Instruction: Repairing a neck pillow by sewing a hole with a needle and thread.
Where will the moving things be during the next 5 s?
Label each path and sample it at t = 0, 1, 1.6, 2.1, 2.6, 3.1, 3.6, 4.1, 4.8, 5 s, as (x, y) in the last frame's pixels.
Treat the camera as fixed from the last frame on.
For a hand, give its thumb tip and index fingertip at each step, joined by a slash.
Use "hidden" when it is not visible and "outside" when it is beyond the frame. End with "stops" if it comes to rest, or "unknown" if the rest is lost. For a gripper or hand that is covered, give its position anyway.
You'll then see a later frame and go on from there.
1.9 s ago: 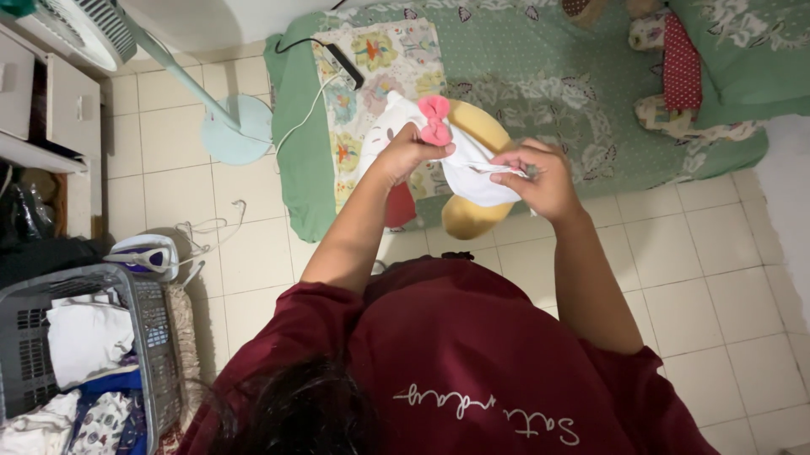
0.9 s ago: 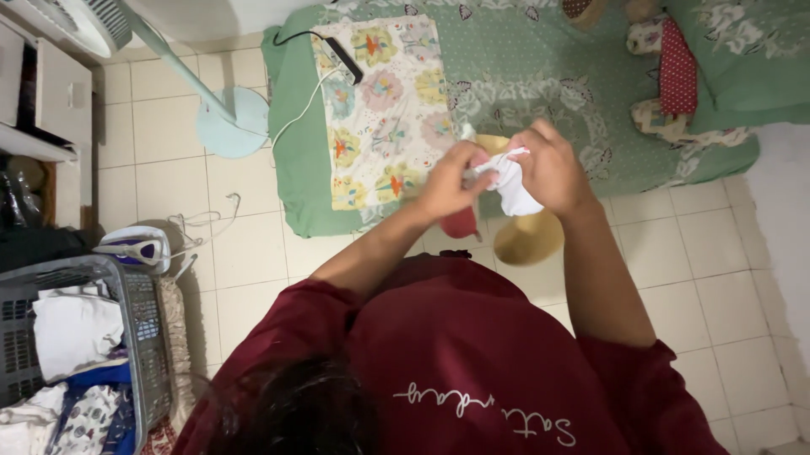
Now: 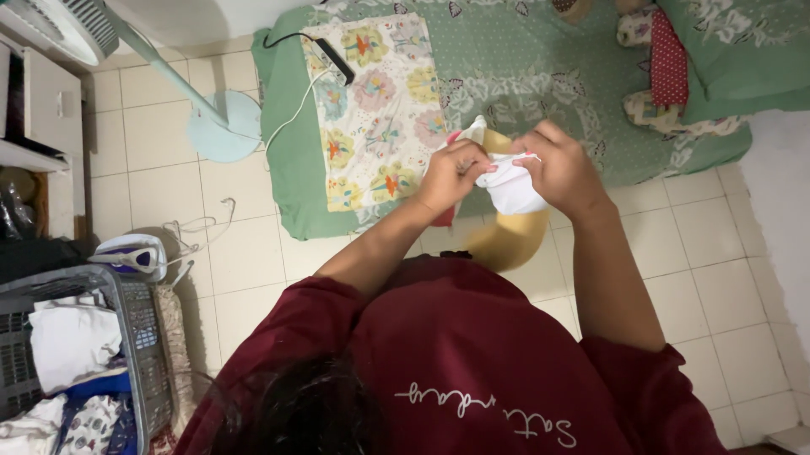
white, yellow and pink cat neck pillow: (501, 192) (478, 191) (441, 162) (419, 145) (419, 147) (415, 152) (426, 172) (438, 171) (446, 171) (448, 187)
left hand: (490, 168)/(486, 162) (490, 157)/(490, 159) (441, 110)/(443, 108) (425, 80)/(425, 83) (383, 88)/(377, 83) (382, 94)/(375, 91) (419, 114)/(420, 118) (463, 115)/(458, 111) (452, 129)/(454, 129) (462, 147)/(463, 142)
right hand: (521, 158)/(518, 149) (500, 165)/(504, 160) (469, 179)/(475, 157) (506, 146)/(494, 163) (480, 132)/(490, 114) (471, 151)/(464, 127) (475, 151)/(469, 150) (512, 127)/(513, 121) (488, 139)/(491, 134) (484, 155)/(487, 152)

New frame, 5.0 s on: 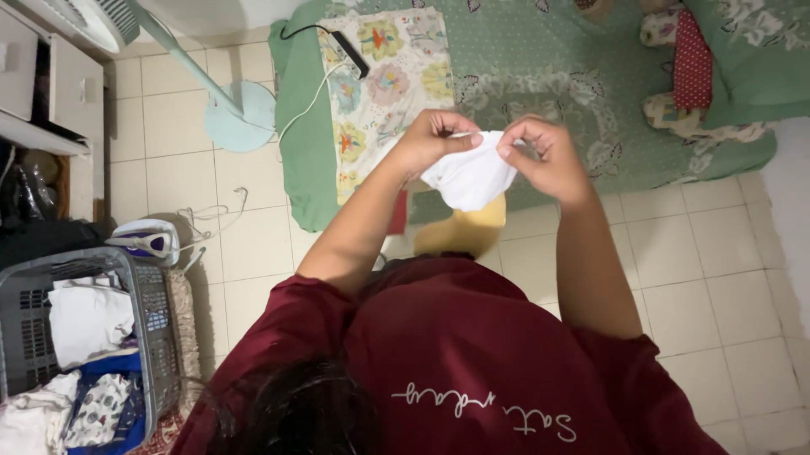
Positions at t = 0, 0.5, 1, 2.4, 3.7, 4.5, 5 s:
white, yellow and pink cat neck pillow: (461, 182) (464, 174) (462, 172) (466, 184) (475, 192) (492, 196) (492, 192)
left hand: (477, 142)/(479, 137) (478, 150)/(467, 141) (476, 152)/(476, 142) (475, 147)/(478, 150) (473, 157)/(476, 155) (486, 177)/(486, 165) (480, 179)/(489, 175)
right hand: (500, 151)/(502, 148) (511, 148)/(514, 147) (513, 156)/(516, 150) (504, 166)/(506, 161) (511, 168)/(512, 164) stops

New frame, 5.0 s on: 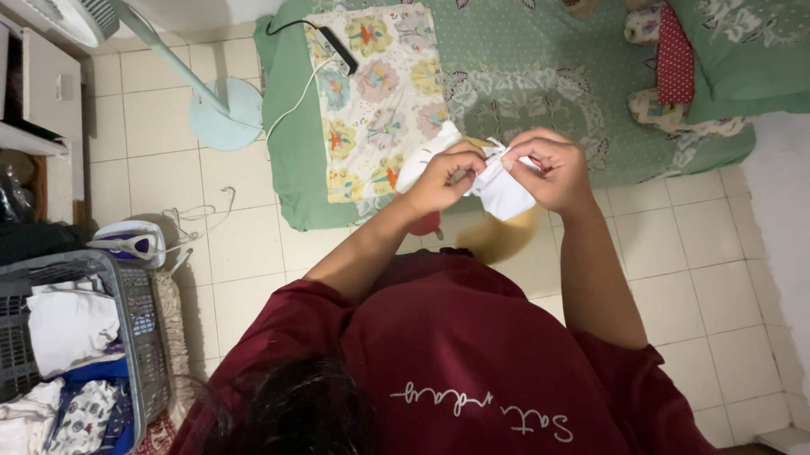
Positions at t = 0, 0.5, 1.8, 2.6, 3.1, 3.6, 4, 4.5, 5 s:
white, yellow and pink cat neck pillow: (486, 190) (479, 193) (464, 195) stops
left hand: (474, 177)/(483, 173) (481, 169)/(482, 163) (484, 159)/(489, 160) (489, 161)/(492, 159) (481, 156)/(478, 158) (480, 153)/(477, 157) (484, 155)/(487, 163) stops
right hand: (508, 164)/(508, 159) (517, 167)/(518, 161) (514, 169)/(512, 162) (506, 170)/(507, 158) (495, 168)/(489, 149) (502, 158)/(500, 150) (503, 158)/(503, 154) (501, 165)/(503, 155) (501, 164)/(508, 151)

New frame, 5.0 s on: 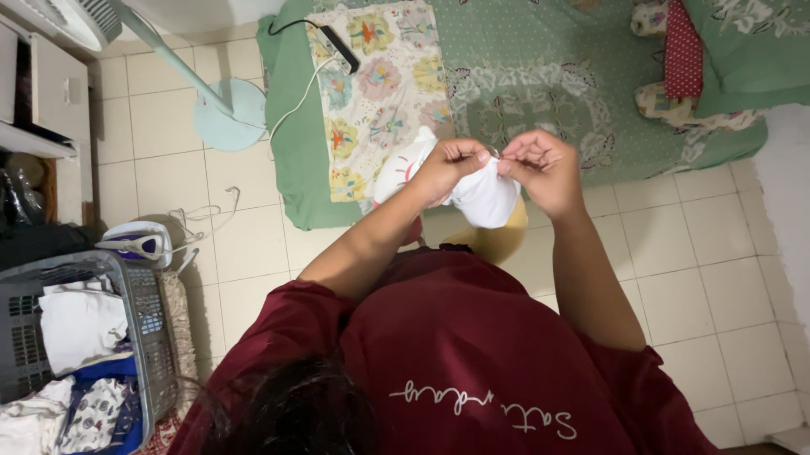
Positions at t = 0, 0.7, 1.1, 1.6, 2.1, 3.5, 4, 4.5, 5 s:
white, yellow and pink cat neck pillow: (466, 192) (463, 194) (461, 192) (463, 192) (462, 194) (453, 181) (457, 176) (474, 191) (370, 273)
left hand: (487, 156)/(490, 162) (490, 151)/(490, 158) (488, 150)/(490, 155) (487, 146)/(488, 154) (490, 145)/(493, 156) (462, 129)/(461, 138) (468, 127)/(468, 132) (450, 152)/(444, 152) (334, 232)/(335, 231)
right hand: (501, 161)/(508, 148) (506, 156)/(508, 137) (498, 158)/(491, 150) (499, 152)/(504, 134) (496, 154)/(488, 147) (608, 138)/(632, 102) (482, 130)/(480, 126) (471, 129)/(469, 129) (343, 206)/(336, 208)

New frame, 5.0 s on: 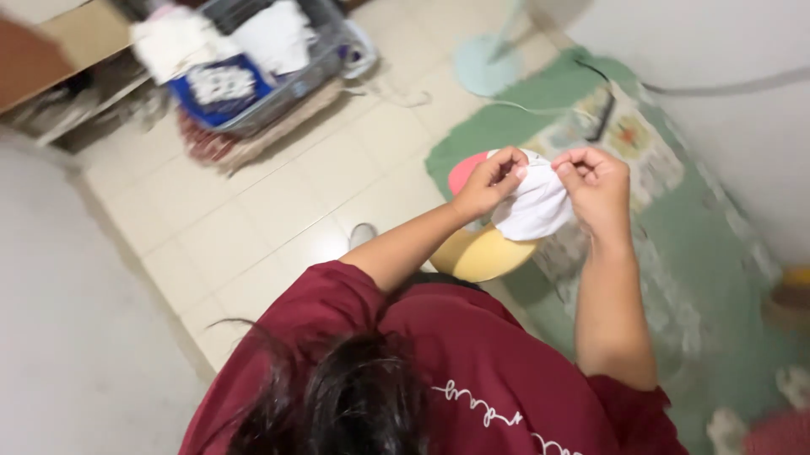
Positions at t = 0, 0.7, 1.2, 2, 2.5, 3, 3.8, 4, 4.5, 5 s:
white, yellow and pink cat neck pillow: (504, 217) (241, 109) (68, 27) outside outside outside outside outside outside outside
left hand: (524, 172)/(524, 172) (233, 73)/(234, 74) outside outside outside outside outside outside outside outside
right hand: (559, 165)/(556, 161) (234, 31)/(231, 30) outside outside outside outside outside outside outside outside

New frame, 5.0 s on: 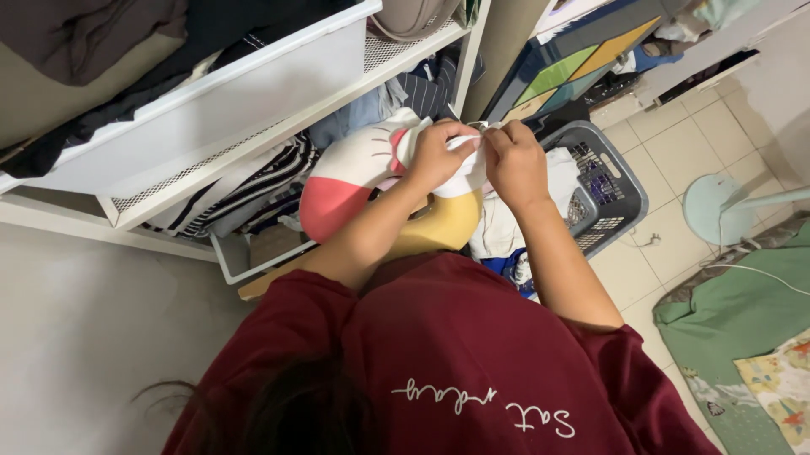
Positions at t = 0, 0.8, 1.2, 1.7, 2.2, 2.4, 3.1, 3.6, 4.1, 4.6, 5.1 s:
sewing needle with white thread: hidden (490, 134) (490, 132) (506, 134) (580, 124) (589, 127) (568, 137) hidden hidden hidden hidden
left hand: (476, 142)/(475, 134) (479, 138)/(480, 136) (482, 139)/(482, 138) (481, 148)/(481, 138) (477, 159)/(474, 139) (473, 161)/(468, 149) (465, 150)/(467, 140) (465, 150)/(465, 147) (464, 149)/(468, 146) stops
right hand: (488, 142)/(486, 134) (492, 145)/(492, 135) (491, 140)/(497, 129) (531, 115)/(534, 123) (641, 103)/(621, 113) (655, 107)/(638, 112) (592, 119)/(598, 118) (488, 133)/(492, 130) (502, 133)/(507, 130) (488, 152)/(491, 146) (487, 152)/(489, 144)

